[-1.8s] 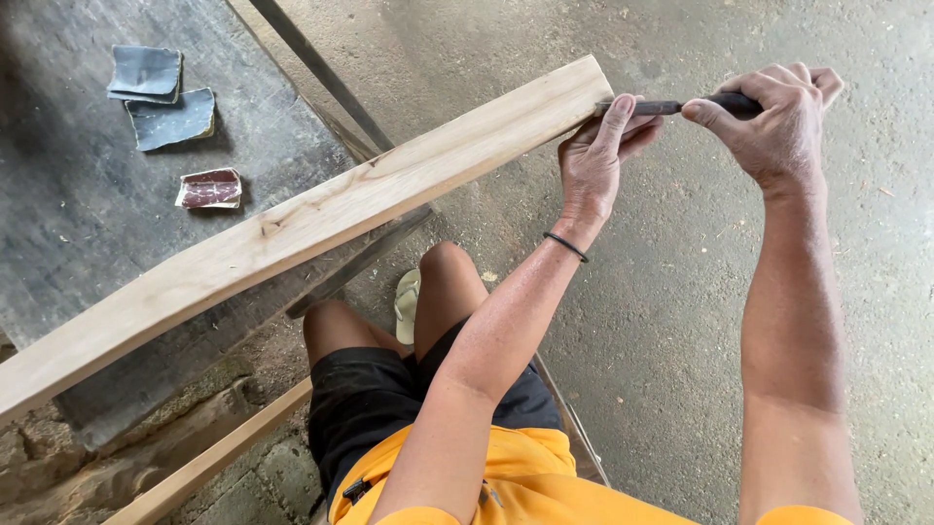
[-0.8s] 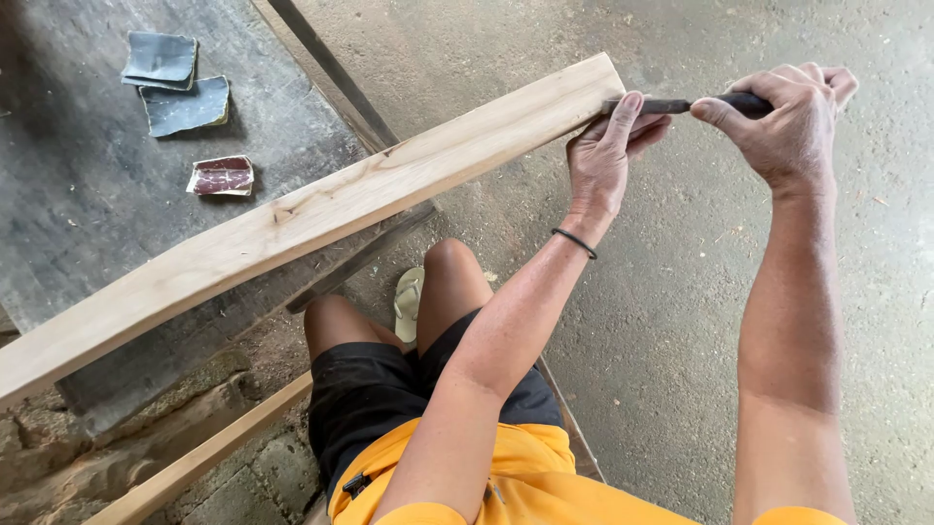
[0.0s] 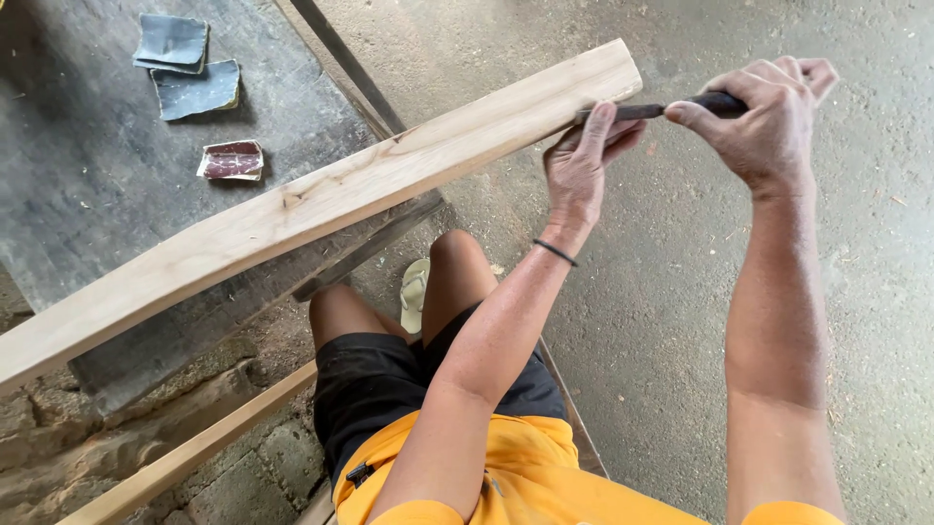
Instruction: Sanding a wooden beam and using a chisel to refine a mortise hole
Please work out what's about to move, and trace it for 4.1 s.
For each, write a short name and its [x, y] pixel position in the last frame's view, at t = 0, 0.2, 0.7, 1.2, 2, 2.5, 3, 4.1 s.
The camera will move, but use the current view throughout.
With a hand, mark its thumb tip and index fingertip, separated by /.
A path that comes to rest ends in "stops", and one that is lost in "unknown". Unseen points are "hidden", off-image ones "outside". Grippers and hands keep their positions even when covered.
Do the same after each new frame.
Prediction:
dark-handled chisel: [661, 109] [676, 108] [626, 122] [577, 140] [488, 176] [591, 141] [545, 150] [446, 199]
left hand: [610, 112]/[616, 106] [622, 105]/[631, 102] [573, 123]/[587, 123] [522, 143]/[535, 142] [436, 178]/[451, 177] [546, 140]/[556, 138] [499, 154]/[511, 149] [404, 202]/[416, 195]
right hand: [665, 113]/[706, 101] [678, 108]/[713, 105] [632, 125]/[667, 112] [583, 140]/[622, 132] [491, 176]/[535, 163] [596, 143]/[631, 140] [551, 149]/[587, 144] [453, 201]/[491, 182]

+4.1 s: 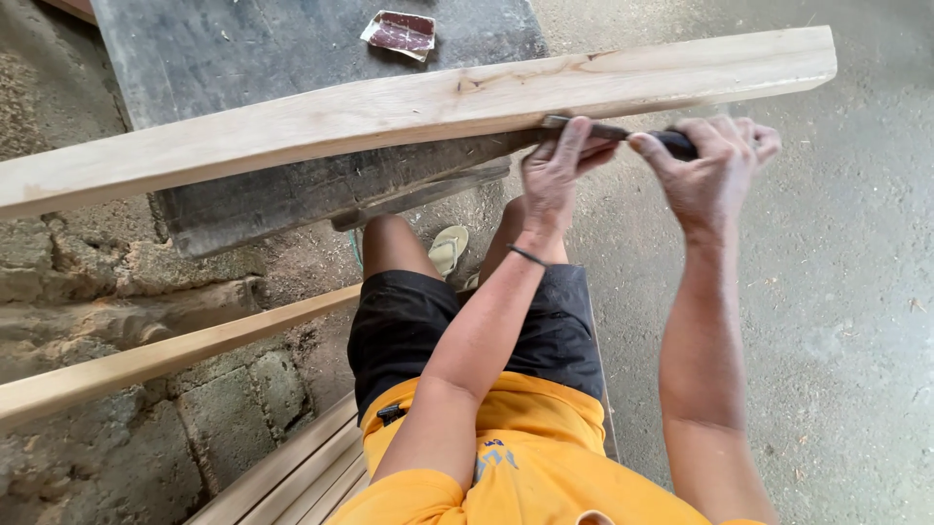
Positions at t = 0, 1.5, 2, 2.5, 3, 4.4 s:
dark-handled chisel: [625, 136] [554, 133] [557, 133] [539, 131] [522, 131] [532, 136]
left hand: [586, 126]/[597, 123] [511, 121]/[529, 131] [514, 118]/[534, 130] [496, 118]/[517, 128] [474, 119]/[499, 131] [486, 120]/[508, 134]
right hand: [633, 138]/[671, 132] [553, 135]/[590, 139] [560, 135]/[604, 151] [542, 131]/[590, 149] [523, 131]/[572, 152] [535, 138]/[574, 155]

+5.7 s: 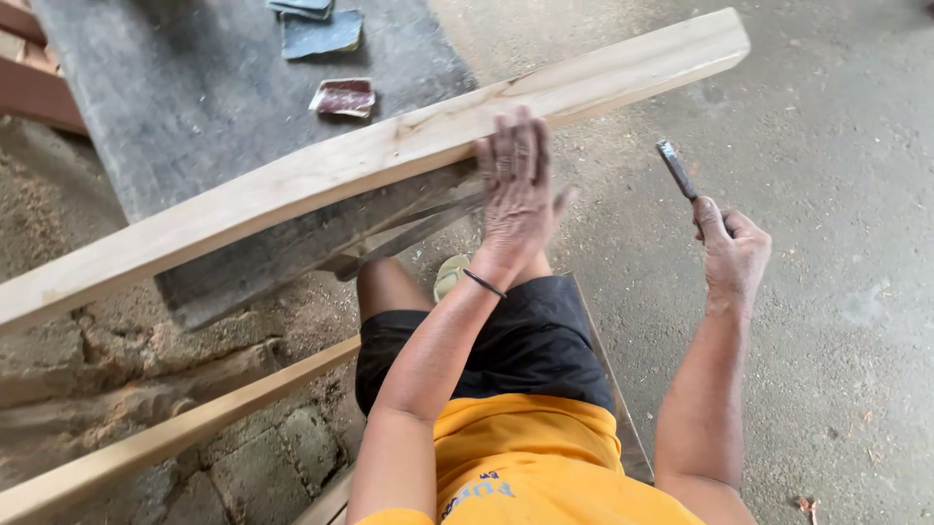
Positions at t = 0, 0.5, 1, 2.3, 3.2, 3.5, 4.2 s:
dark-handled chisel: [693, 197] [769, 121] [794, 85] [675, 109] [778, 83] [756, 84] [739, 90]
left hand: [582, 189]/[544, 127] [730, 103]/[739, 110] [744, 69]/[756, 80] [619, 114]/[629, 114] [719, 76]/[735, 85] [698, 81]/[713, 89] [680, 88]/[695, 93]
right hand: [701, 200]/[693, 226] [770, 127]/[786, 142] [791, 90]/[816, 99] [673, 116]/[715, 101] [780, 87]/[813, 92] [756, 89]/[791, 94] [739, 93]/[775, 96]

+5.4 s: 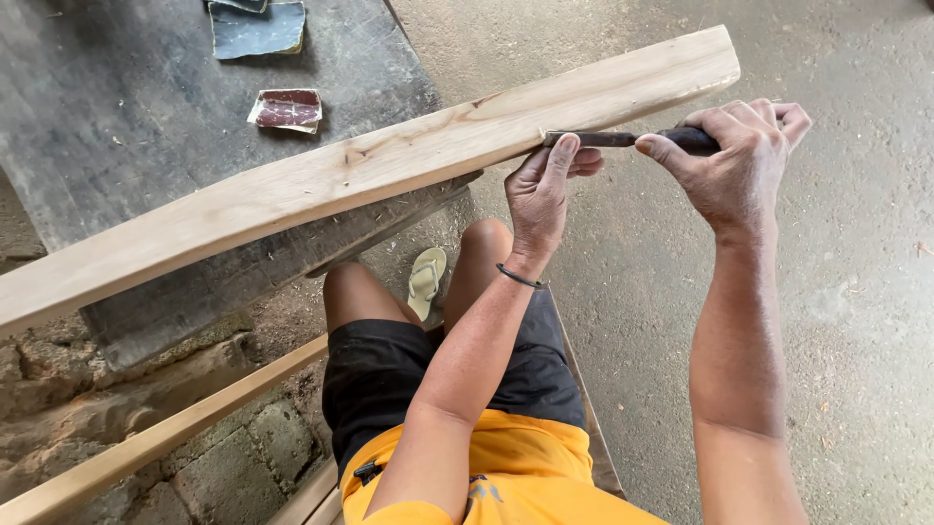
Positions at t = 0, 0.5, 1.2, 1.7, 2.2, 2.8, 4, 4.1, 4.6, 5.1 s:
dark-handled chisel: [633, 140] [578, 152] [550, 168] [598, 150] [570, 155] [513, 171] [663, 137] [651, 139] [624, 145] [619, 149]
left hand: [571, 143]/[588, 149] [519, 159]/[533, 159] [494, 174]/[509, 169] [541, 155]/[557, 155] [513, 162]/[528, 160] [460, 180]/[480, 180] [607, 139]/[619, 136] [595, 142]/[608, 141] [567, 150]/[581, 151] [563, 153]/[575, 150]
right hand: [635, 141]/[682, 139] [581, 153]/[625, 150] [559, 170]/[601, 154] [601, 151]/[645, 147] [571, 158]/[614, 151] [518, 171]/[560, 160] [663, 138]/[698, 131] [651, 141]/[688, 134] [623, 148]/[665, 139] [620, 153]/[660, 141]

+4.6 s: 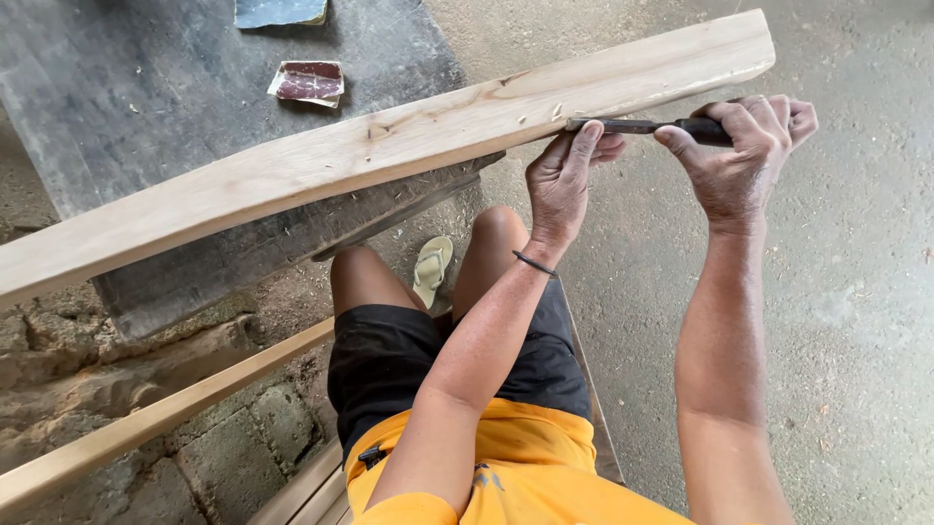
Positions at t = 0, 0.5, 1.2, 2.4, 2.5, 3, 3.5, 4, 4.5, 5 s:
dark-handled chisel: [651, 127] [641, 133] [707, 158] [895, 99] [892, 99] [884, 98] [908, 81] [874, 81] [899, 76] [895, 71]
left hand: [593, 130]/[607, 132] [589, 133]/[601, 130] [545, 159]/[524, 133] [790, 87]/[797, 87] [787, 88]/[795, 90] [776, 94]/[783, 93] [794, 82]/[803, 88] [762, 89]/[772, 93] [783, 80]/[792, 88] [774, 80]/[784, 87]
right hand: [649, 131]/[693, 122] [646, 136]/[687, 125] [700, 159]/[721, 158] [842, 108]/[868, 121] [840, 109]/[866, 121] [828, 109]/[856, 118] [846, 98]/[872, 105] [819, 100]/[855, 102] [840, 95]/[881, 97] [834, 94]/[879, 88]

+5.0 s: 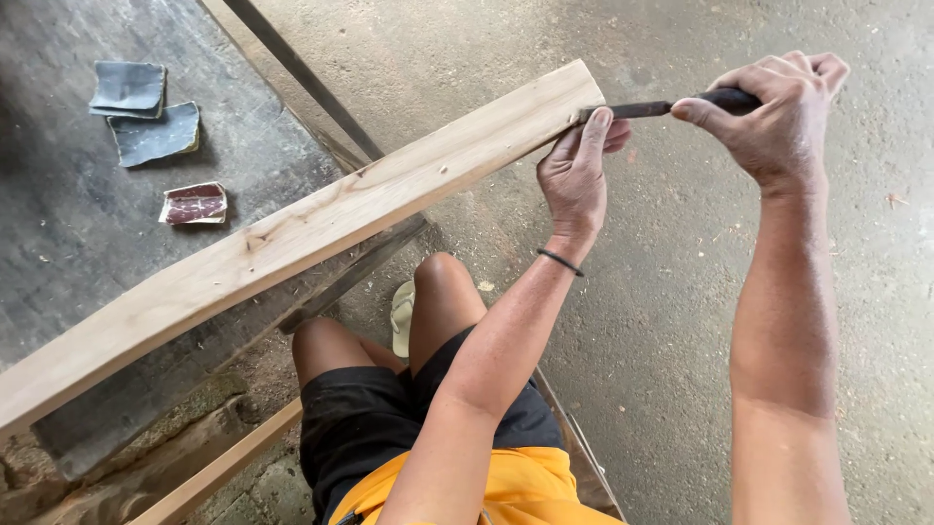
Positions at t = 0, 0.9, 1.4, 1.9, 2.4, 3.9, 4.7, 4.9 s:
dark-handled chisel: [670, 106] [636, 124] [639, 120] [584, 168] [683, 239] [11, 260] stops
blue-gray sandpaper piece: [155, 136] [155, 136] [155, 136] [155, 136] [155, 136] [139, 138] [137, 126] [169, 136]
left hand: [600, 117]/[613, 119] [574, 140]/[584, 136] [573, 133]/[587, 136] [519, 209]/[532, 233] [574, 243]/[581, 209] [38, 329]/[18, 323] [35, 332]/[43, 330] [36, 333]/[39, 329]
right hand: [669, 112]/[710, 98] [642, 124]/[683, 104] [643, 120]/[683, 106] [592, 174]/[623, 145] [687, 238]/[679, 235] [80, 178]/[94, 130] [116, 143]/[91, 124] [88, 195]/[109, 202]

